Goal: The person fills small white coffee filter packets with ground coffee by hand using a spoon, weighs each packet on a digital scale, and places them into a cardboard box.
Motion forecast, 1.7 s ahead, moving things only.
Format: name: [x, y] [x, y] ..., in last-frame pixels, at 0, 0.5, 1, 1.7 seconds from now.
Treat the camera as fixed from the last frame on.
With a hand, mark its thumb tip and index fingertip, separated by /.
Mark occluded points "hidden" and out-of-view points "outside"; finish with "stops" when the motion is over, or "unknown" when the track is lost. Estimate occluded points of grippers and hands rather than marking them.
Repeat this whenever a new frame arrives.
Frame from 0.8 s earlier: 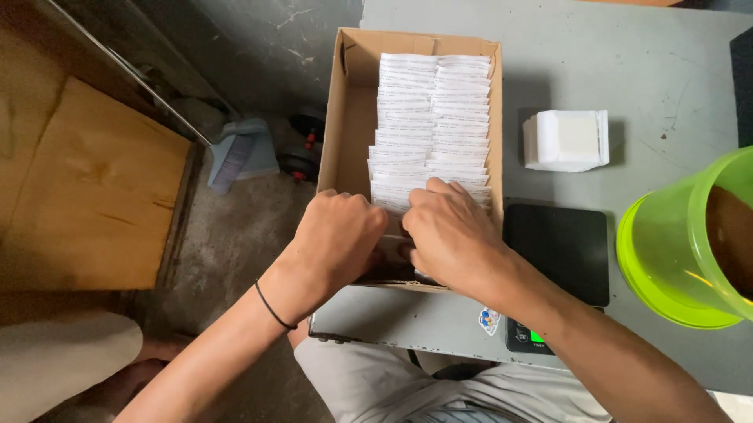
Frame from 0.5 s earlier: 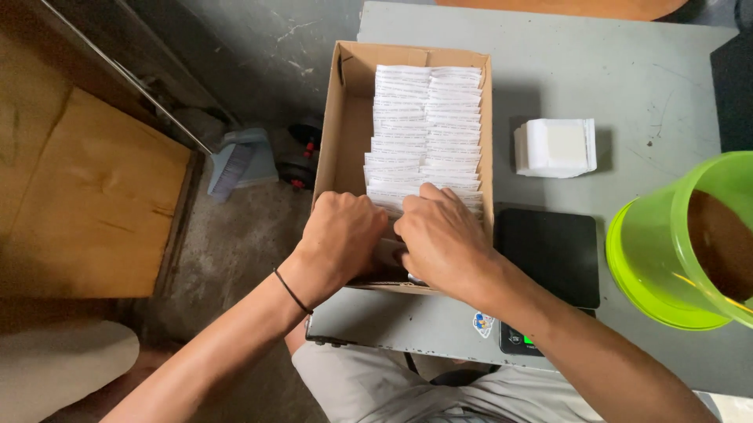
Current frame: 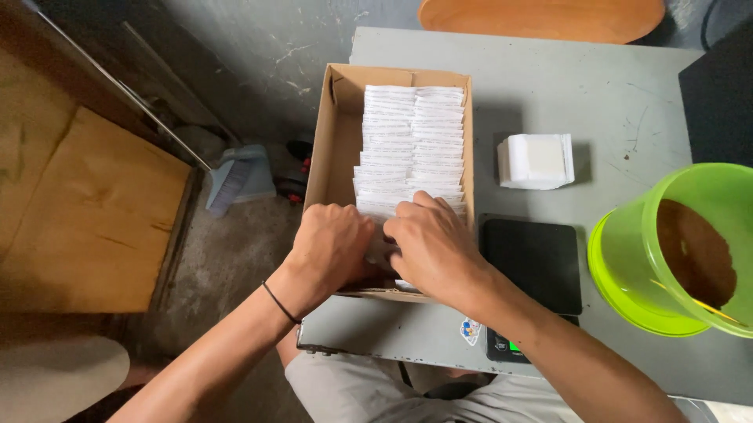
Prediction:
filled white coffee filter packet: [379, 244] [425, 273] stops
left hand: [367, 265]/[351, 250] [394, 205]/[391, 204] [512, 172]/[505, 161] [532, 179]/[531, 155]
right hand: [400, 254]/[397, 245] [461, 225]/[452, 216] [583, 172]/[588, 156] [585, 180]/[574, 162]

